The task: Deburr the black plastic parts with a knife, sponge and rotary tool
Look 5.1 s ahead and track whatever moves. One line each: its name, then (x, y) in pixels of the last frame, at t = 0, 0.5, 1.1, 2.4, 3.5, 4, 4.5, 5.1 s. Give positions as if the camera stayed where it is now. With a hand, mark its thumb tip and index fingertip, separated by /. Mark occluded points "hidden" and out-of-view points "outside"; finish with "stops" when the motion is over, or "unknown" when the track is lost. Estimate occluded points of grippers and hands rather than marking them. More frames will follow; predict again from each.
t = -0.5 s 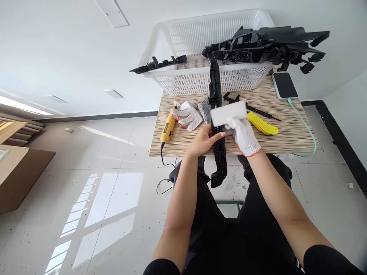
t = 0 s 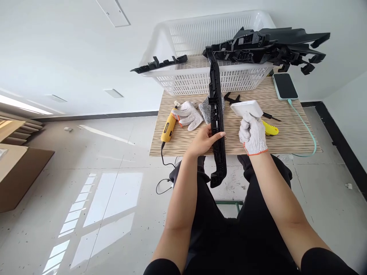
white and grey sanding sponge: (247, 109) (237, 111) (233, 110) (229, 109) (226, 111) (237, 108) (240, 107) (238, 111)
right hand: (242, 109)/(242, 116) (236, 113)/(234, 107) (228, 119)/(232, 110) (226, 116)/(229, 110) (222, 117)/(227, 114) (226, 116)/(231, 115) (228, 119)/(233, 117) (232, 120)/(238, 118)

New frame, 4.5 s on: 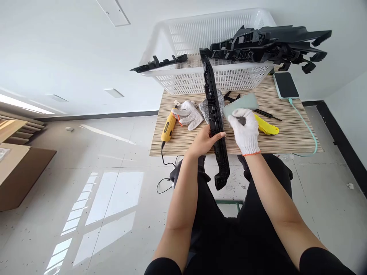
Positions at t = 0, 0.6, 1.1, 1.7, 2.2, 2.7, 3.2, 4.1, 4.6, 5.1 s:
white and grey sanding sponge: (240, 106) (238, 110) (236, 110) (235, 111) (238, 111) (237, 111) (229, 114) (235, 106) (235, 105) (239, 106)
right hand: (228, 118)/(233, 116) (232, 119)/(238, 118) (230, 122)/(235, 119) (229, 122)/(233, 120) (231, 121)/(235, 119) (230, 122)/(234, 120) (225, 124)/(228, 121) (232, 119)/(229, 108) (234, 118)/(231, 106) (237, 117)/(234, 105)

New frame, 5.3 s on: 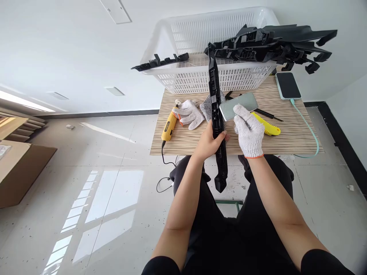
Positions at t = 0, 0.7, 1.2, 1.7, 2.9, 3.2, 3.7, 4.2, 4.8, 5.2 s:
long black plastic part: (217, 118) (219, 118) (219, 118) (219, 118) (219, 125) (219, 124) (217, 128) (217, 143) (214, 148) (214, 149)
white and grey sanding sponge: (239, 106) (238, 106) (237, 98) (243, 98) (238, 107) (240, 107) (238, 110) (236, 112) (225, 124) (223, 121)
left hand: (227, 131)/(223, 126) (226, 136)/(221, 114) (224, 137)/(221, 118) (224, 138)/(221, 119) (226, 129)/(222, 122) (225, 129)/(223, 124) (222, 128)/(219, 125) (221, 121)/(217, 126) (216, 120)/(213, 121) (213, 120)/(211, 123)
right hand: (236, 117)/(233, 106) (237, 111)/(236, 106) (235, 107)/(234, 108) (239, 108)/(237, 106) (234, 116)/(236, 113) (237, 116)/(238, 112) (235, 117)/(236, 113) (238, 117)/(237, 112) (235, 119)/(228, 115) (227, 121)/(223, 110)

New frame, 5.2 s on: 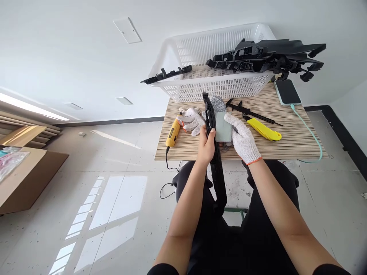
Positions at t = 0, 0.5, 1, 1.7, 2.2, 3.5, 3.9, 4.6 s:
long black plastic part: (216, 154) (217, 154) (220, 157) (222, 158) stops
white and grey sanding sponge: (224, 127) (234, 120) (228, 120) (243, 110) (241, 111) (229, 124) (228, 126) (229, 128)
left hand: (214, 126)/(213, 129) (219, 128)/(216, 129) (228, 139)/(222, 131) (231, 138)/(224, 133) (231, 139)/(225, 134) (238, 142)/(223, 131) (229, 142)/(224, 132) (231, 140)/(226, 145)
right hand: (228, 127)/(223, 117) (230, 123)/(230, 124) (221, 128)/(224, 127) (234, 115)/(232, 119) (236, 114)/(235, 123) (233, 118)/(233, 123) (229, 125)/(230, 122) (233, 121)/(232, 118)

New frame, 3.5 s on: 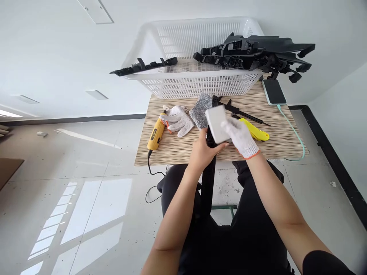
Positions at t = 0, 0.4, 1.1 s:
left hand: (227, 143)/(212, 131) (219, 143)/(213, 133) (220, 141)/(215, 146)
right hand: (222, 118)/(223, 123) (218, 125)/(220, 122) (222, 121)/(222, 118)

